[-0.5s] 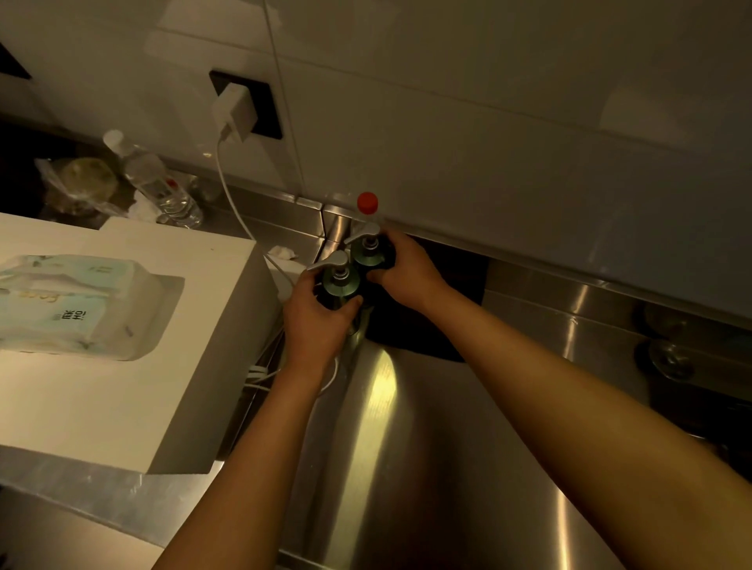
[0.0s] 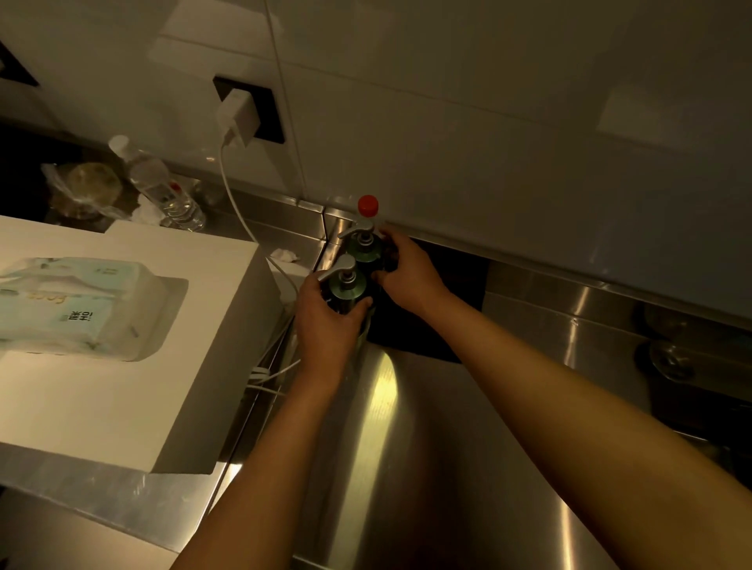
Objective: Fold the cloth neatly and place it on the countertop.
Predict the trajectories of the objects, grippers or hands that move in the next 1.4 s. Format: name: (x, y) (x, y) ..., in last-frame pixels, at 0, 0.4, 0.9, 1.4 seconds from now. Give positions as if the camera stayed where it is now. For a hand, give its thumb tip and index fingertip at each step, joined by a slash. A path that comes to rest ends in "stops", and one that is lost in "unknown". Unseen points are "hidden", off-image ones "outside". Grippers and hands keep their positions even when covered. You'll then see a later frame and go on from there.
right hand: (374, 274)/(376, 232) (375, 271)/(378, 243) (371, 254)/(378, 229) (369, 247)/(370, 233)

